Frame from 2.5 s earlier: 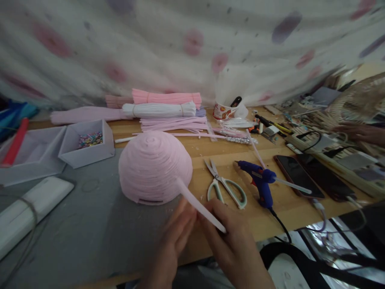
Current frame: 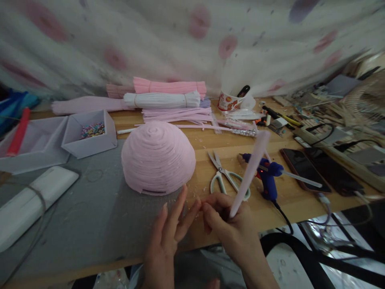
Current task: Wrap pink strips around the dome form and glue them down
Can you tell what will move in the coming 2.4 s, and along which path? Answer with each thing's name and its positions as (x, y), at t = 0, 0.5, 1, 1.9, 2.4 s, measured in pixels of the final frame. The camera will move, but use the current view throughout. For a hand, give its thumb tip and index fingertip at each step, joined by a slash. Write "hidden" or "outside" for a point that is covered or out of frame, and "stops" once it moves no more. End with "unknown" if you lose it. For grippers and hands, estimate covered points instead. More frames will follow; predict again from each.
pale pink pipe cleaner strip: (249, 175) (254, 181) (304, 215) (252, 160) (287, 178)
left hand: (168, 230)/(169, 198) (182, 234)/(182, 202) unknown
right hand: (200, 203)/(201, 221) (199, 209)/(197, 223) (203, 209)/(199, 220) (215, 187)/(219, 205) (211, 203)/(212, 210)

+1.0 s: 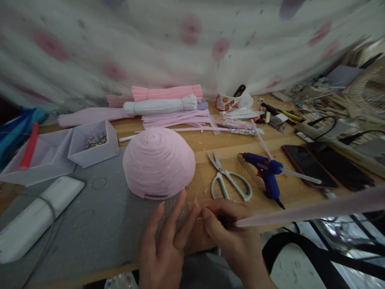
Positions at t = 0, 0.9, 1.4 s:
pale pink pipe cleaner strip: (301, 213) (246, 161) (279, 176)
right hand: (202, 211)/(198, 222) (212, 189)/(217, 206) (208, 204)/(209, 212)

